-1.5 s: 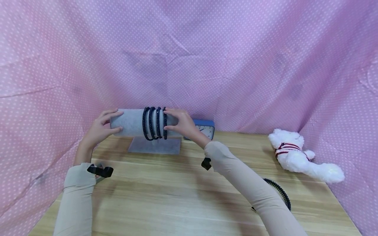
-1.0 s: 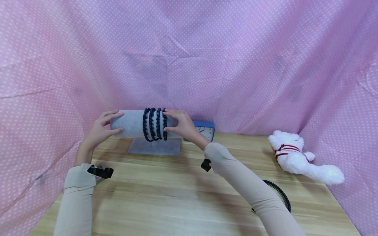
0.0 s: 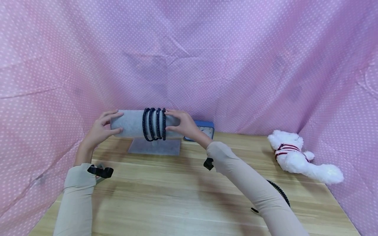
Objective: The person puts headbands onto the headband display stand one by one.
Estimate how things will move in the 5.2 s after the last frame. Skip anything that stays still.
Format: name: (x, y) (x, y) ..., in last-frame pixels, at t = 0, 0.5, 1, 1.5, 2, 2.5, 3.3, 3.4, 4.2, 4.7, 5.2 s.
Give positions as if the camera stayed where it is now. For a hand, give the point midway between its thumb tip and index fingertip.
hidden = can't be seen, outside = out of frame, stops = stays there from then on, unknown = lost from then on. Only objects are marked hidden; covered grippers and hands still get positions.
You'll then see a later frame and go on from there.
black toothed headband: (282, 193) (282, 193) (282, 193) (282, 193) (282, 193) (286, 200) (256, 203) (256, 205) (241, 204) (227, 196) (221, 187)
right hand: (162, 121) (168, 123) (190, 138) (228, 165) (257, 180) (263, 187) (251, 187) (253, 188) (246, 196) (236, 192) (232, 187)

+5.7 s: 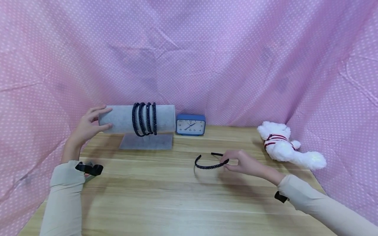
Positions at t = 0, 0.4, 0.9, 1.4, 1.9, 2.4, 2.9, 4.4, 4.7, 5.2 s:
black toothed headband: (211, 167) (211, 154) (215, 139) (215, 131) (212, 125) (207, 119) (202, 112) (180, 115) (177, 117) (175, 118)
right hand: (222, 167) (221, 156) (224, 145) (223, 138) (220, 132) (214, 127) (206, 119) (179, 117) (176, 118) (174, 120)

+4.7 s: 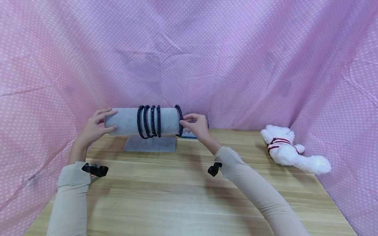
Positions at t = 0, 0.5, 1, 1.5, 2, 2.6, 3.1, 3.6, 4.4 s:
black toothed headband: (181, 119) (179, 120) (179, 121) (178, 121) (176, 121) (173, 121) (169, 121) (167, 121) (165, 121)
right hand: (180, 121) (178, 122) (178, 120) (176, 113) (174, 114) (170, 116) (166, 116) (163, 116) (162, 117)

